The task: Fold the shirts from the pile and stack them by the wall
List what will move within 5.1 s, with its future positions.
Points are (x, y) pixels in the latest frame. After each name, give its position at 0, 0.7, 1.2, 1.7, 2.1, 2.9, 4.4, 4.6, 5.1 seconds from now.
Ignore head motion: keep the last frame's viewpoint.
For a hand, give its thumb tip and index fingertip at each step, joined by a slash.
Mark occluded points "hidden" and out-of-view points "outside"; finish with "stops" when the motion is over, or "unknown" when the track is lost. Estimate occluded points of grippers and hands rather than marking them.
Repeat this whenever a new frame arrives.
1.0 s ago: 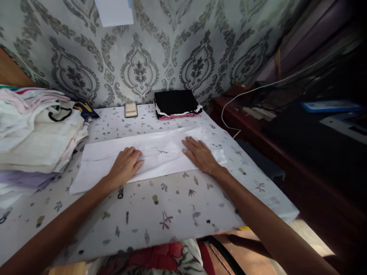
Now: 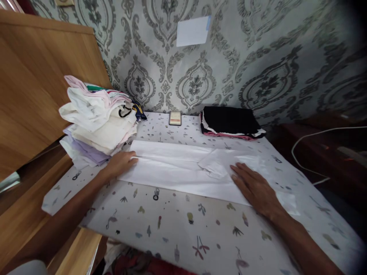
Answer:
white shirt: (192, 171) (194, 169) (195, 170) (196, 170) (194, 169) (194, 170) (195, 170) (196, 170) (216, 173)
left hand: (137, 159)/(134, 162) (129, 159)/(126, 159) (132, 146)/(135, 145) (135, 140)/(138, 140) (132, 159)/(140, 154) (128, 157)/(128, 158) (135, 151)/(132, 154) (136, 150)/(135, 151) (183, 141)/(182, 139)
right hand: (234, 177)/(230, 167) (143, 161)/(139, 158) (137, 163)/(132, 158) (137, 163)/(133, 157) (136, 163)/(133, 158) (141, 159)/(134, 157) (155, 143)/(151, 140) (161, 142)/(156, 140) (197, 142)/(178, 139)

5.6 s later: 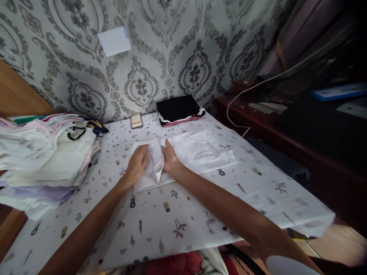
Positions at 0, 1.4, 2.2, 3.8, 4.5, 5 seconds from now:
white shirt: (182, 156) (184, 155) (180, 159) (192, 158) (201, 155) (198, 149)
left hand: (149, 151)/(151, 146) (165, 176)/(163, 159) (133, 151)/(130, 145) (193, 134)/(202, 134) (205, 127)/(209, 124) (211, 155)/(209, 147)
right hand: (166, 137)/(148, 141) (156, 152)/(161, 143) (151, 155)/(154, 144) (205, 147)/(196, 139) (226, 151)/(223, 144) (209, 139)/(202, 138)

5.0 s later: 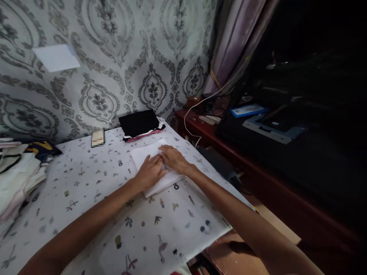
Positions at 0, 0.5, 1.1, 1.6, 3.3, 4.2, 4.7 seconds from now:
white shirt: (155, 164) (158, 170) (156, 170) (154, 166) (142, 179) (135, 182) (128, 180)
left hand: (166, 170)/(165, 161) (142, 148)/(142, 147) (128, 147)/(127, 149) (151, 197)/(151, 194) (120, 172)/(122, 168) (122, 179)/(110, 169) (138, 189)/(128, 173)
right hand: (164, 153)/(159, 153) (157, 151)/(157, 145) (157, 151)/(157, 145) (161, 185)/(157, 167) (158, 161)/(161, 160) (130, 162)/(135, 152) (131, 173)/(133, 160)

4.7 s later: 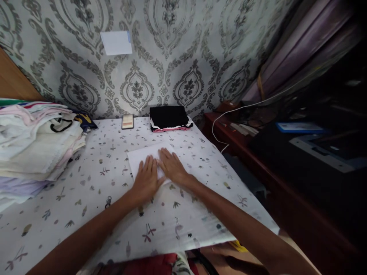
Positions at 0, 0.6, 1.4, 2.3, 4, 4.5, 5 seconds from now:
white shirt: (154, 164) (159, 167) (159, 168) (168, 113) (159, 111) stops
multicolored striped shirt: (13, 102) (13, 102) (13, 102) hidden (15, 104) (18, 106) outside
left hand: (163, 175)/(154, 158) (138, 155)/(132, 150) (146, 170)/(144, 162) (159, 116)/(157, 112) (8, 111)/(15, 111) (15, 114)/(21, 113) outside
right hand: (158, 159)/(160, 149) (166, 151)/(170, 144) (167, 149)/(170, 147) (184, 115)/(182, 114) (114, 186)/(104, 181) (111, 186)/(104, 184) (115, 187)/(107, 183)

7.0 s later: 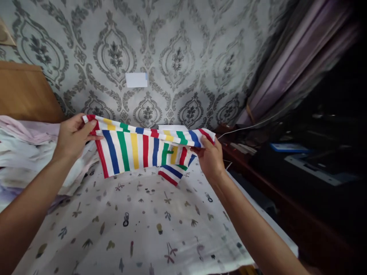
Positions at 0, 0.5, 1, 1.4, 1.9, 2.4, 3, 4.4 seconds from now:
multicolored striped shirt: (148, 149) (150, 154) (147, 173) (146, 179) (144, 177) (145, 176) (146, 182) (143, 188)
left hand: (97, 122)/(94, 123) (87, 117)/(85, 115) unknown
right hand: (200, 135)/(201, 132) (238, 125)/(234, 119) (184, 137)/(183, 137) (169, 164)/(165, 160) (159, 145)/(156, 144) (184, 174)/(186, 170) (191, 201)/(202, 211) (155, 182)/(153, 171)

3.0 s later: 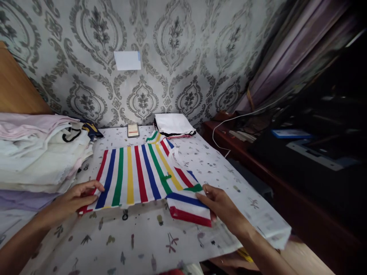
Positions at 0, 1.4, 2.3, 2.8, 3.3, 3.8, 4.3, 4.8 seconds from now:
multicolored striped shirt: (143, 176) (141, 181) (144, 185) (144, 187) (144, 187) (142, 191) stops
left hand: (102, 196)/(103, 192) (143, 178)/(139, 165) (113, 153)/(113, 149) (113, 152)/(115, 152) (112, 153)/(115, 153) (110, 161)/(111, 162) (109, 168)/(111, 169) (109, 170)/(110, 169)
right hand: (192, 193)/(203, 202) (153, 174)/(151, 163) (164, 143)/(163, 141) (163, 144)/(162, 144) (162, 140)/(160, 141) (170, 154)/(170, 151) (174, 161)/(174, 162) (176, 158)/(177, 167)

